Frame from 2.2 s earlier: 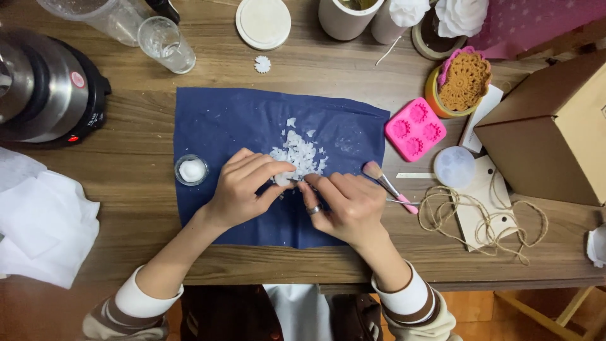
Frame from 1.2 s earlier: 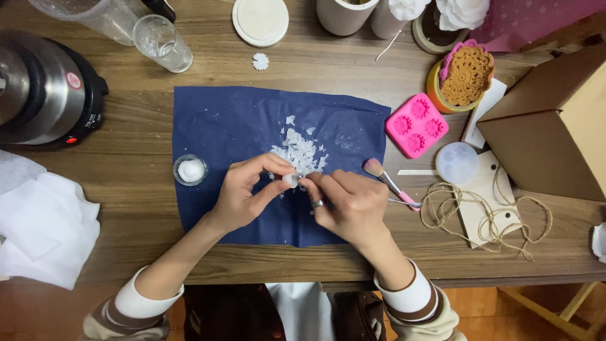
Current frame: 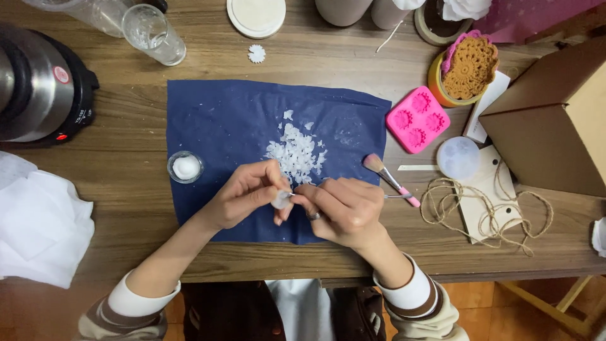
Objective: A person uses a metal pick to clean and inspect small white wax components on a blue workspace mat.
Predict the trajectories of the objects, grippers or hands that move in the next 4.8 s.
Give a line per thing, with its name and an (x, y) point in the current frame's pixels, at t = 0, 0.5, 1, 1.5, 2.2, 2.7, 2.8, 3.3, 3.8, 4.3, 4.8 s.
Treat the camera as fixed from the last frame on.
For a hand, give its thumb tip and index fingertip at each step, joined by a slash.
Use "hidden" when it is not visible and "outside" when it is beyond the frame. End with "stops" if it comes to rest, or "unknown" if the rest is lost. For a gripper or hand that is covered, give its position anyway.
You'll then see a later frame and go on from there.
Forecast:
small round white wax piece: (281, 199) (274, 173) (288, 172) (289, 177) (285, 185) (283, 192) (283, 194) (275, 171) (283, 168) (290, 172) (289, 174)
thin metal pick: (350, 196) (354, 189) (359, 183) (359, 188) (352, 189) (350, 190) (347, 190) (366, 184) (356, 186) (362, 190) (361, 193)
left hand: (277, 190)/(283, 198) (270, 180)/(277, 163) (292, 182)/(296, 161) (297, 180)/(297, 165) (287, 183)/(297, 183) (282, 186)/(294, 192) (282, 188)/(294, 195) (267, 171)/(283, 162) (283, 178)/(289, 157) (293, 182)/(295, 163) (294, 182)/(295, 167)
right hand: (300, 194)/(301, 194) (296, 195)/(320, 196) (307, 171)/(315, 176) (306, 173)/(311, 179) (298, 180)/(305, 186) (298, 187)/(303, 192) (296, 189)/(302, 195) (296, 190)/(325, 193) (309, 175)/(308, 176) stops

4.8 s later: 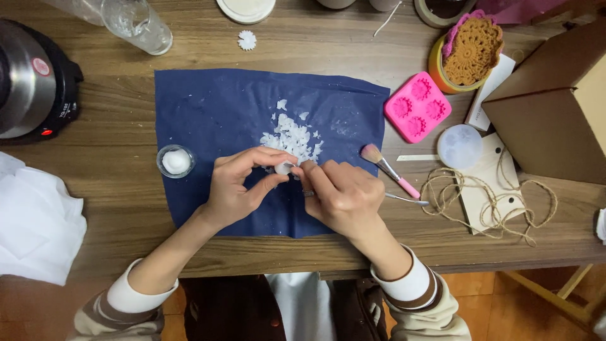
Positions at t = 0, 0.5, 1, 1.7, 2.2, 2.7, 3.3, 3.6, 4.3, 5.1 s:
small round white wax piece: (283, 168) (279, 172) (269, 168) (280, 179) (277, 190) (262, 182) (269, 165) (277, 168) (267, 164) (279, 160)
thin metal pick: (358, 186) (352, 185) (347, 183) (357, 185) (355, 186) (360, 183) (366, 179) (362, 174) (347, 176) (350, 178)
left hand: (289, 175)/(289, 160) (284, 177)/(288, 166) (265, 166)/(282, 163) (281, 181)/(287, 171) (276, 189)/(287, 187) (254, 177)/(275, 177) (261, 162)/(277, 156) (272, 164)/(286, 160) (256, 145)/(281, 160) (274, 160)/(285, 152)
right hand: (306, 169)/(307, 169) (303, 172)/(304, 173) (298, 180)/(300, 182) (300, 177)/(305, 177) (300, 190)/(304, 186) (299, 202)/(316, 197) (301, 175)/(315, 177) (301, 167)/(319, 171) (300, 167)/(303, 169) (302, 167)/(301, 166)

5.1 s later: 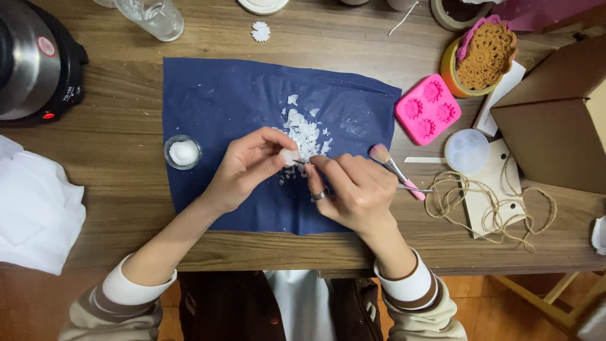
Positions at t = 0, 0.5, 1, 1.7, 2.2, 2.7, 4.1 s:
small round white wax piece: (289, 156) (295, 156) (295, 157) (291, 160) (285, 168) (283, 157) (279, 163)
thin metal pick: (362, 177) (362, 179) (367, 181) (365, 186) (363, 184) (369, 177) (375, 180)
left hand: (285, 155)/(295, 148) (292, 164)/(300, 149) (295, 163)/(303, 147) (292, 161)/(301, 153) (284, 156)/(296, 177) (281, 160)/(294, 147) (272, 168)/(288, 154)
right hand: (313, 164)/(312, 163) (315, 161)/(314, 163) (315, 163)/(316, 166) (324, 179)/(317, 170) (313, 174)/(311, 170) (319, 163)/(320, 163) (302, 184)/(345, 190)

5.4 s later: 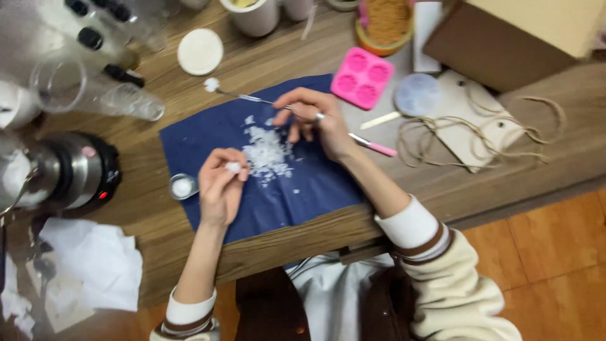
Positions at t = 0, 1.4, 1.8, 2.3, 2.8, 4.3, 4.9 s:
small round white wax piece: (233, 168) (203, 143) (208, 149) (223, 158) (229, 161) (225, 156) (233, 150)
thin metal pick: (294, 112) (275, 139) (274, 154) (274, 158) (276, 164) (286, 146) (293, 146)
left hand: (236, 169)/(236, 162) (203, 145)/(206, 128) (208, 152)/(205, 129) (233, 162)/(226, 146) (230, 161)/(240, 153) (212, 155)/(239, 145) (231, 157)/(237, 145)
right hand: (291, 109)/(276, 104) (263, 138)/(237, 124) (254, 147)/(239, 146) (270, 152)/(242, 150) (251, 156)/(244, 155) (243, 167)/(273, 164) (256, 146)/(260, 149)

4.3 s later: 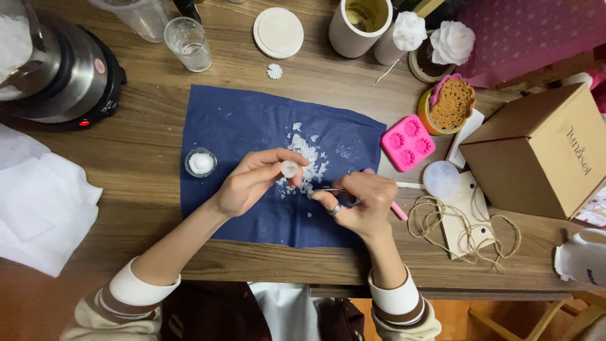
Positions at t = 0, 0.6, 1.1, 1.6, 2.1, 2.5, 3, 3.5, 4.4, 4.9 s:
small round white wax piece: (289, 169) (301, 166) (302, 174) (301, 176) (288, 182) (299, 177) (298, 179) (297, 185) (289, 178) (299, 177)
thin metal pick: (365, 189) (364, 189) (361, 194) (358, 196) (344, 195) (352, 194) (349, 200) (333, 203) (368, 191) (354, 192)
left hand: (279, 163)/(305, 162) (297, 173)/(305, 162) (310, 187)/(315, 162) (306, 180)/(314, 163) (299, 191)/(297, 188) (293, 178)/(314, 168) (297, 179)/(315, 181) (296, 182)/(310, 195) (281, 166)/(300, 172) (291, 168)/(309, 173)
right hand: (313, 192)/(337, 197) (327, 173)/(326, 176) (324, 177)/(322, 172) (323, 181)/(317, 176) (314, 190)/(307, 179) (322, 180)/(318, 176) (317, 184)/(315, 184) (307, 204)/(309, 212) (308, 188)/(341, 199) (318, 177)/(317, 176)

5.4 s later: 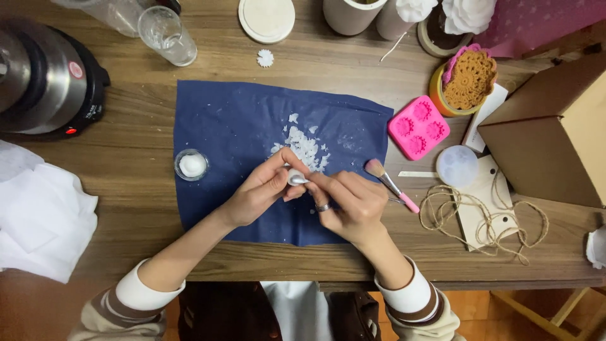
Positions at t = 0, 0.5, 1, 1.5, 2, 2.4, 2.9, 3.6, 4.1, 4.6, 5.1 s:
small round white wax piece: (294, 177) (295, 186) (295, 188) (298, 187) (300, 172) (295, 174) (291, 188) (293, 192) (283, 171) (274, 166) (263, 180)
thin metal pick: (348, 191) (348, 196) (350, 200) (357, 202) (360, 196) (353, 200) (349, 203) (347, 198) (360, 185) (367, 185) (365, 183)
left hand: (285, 170)/(307, 172) (287, 181)/(302, 184) (289, 185)/(304, 186) (293, 180)/(304, 187) (294, 172)/(312, 167) (306, 182)/(301, 170) (302, 196)/(292, 189) (287, 191)/(304, 205) (290, 180)/(292, 161) (287, 169)/(287, 162) (300, 173)/(303, 169)
right hand: (311, 181)/(306, 180) (314, 186)/(311, 188) (314, 190)/(311, 192) (320, 192)/(316, 191) (324, 175)/(319, 171) (316, 182)/(314, 174) (321, 196)/(314, 192) (309, 198)/(310, 204) (313, 182)/(335, 185) (321, 172)/(331, 177) (321, 167)/(325, 171)

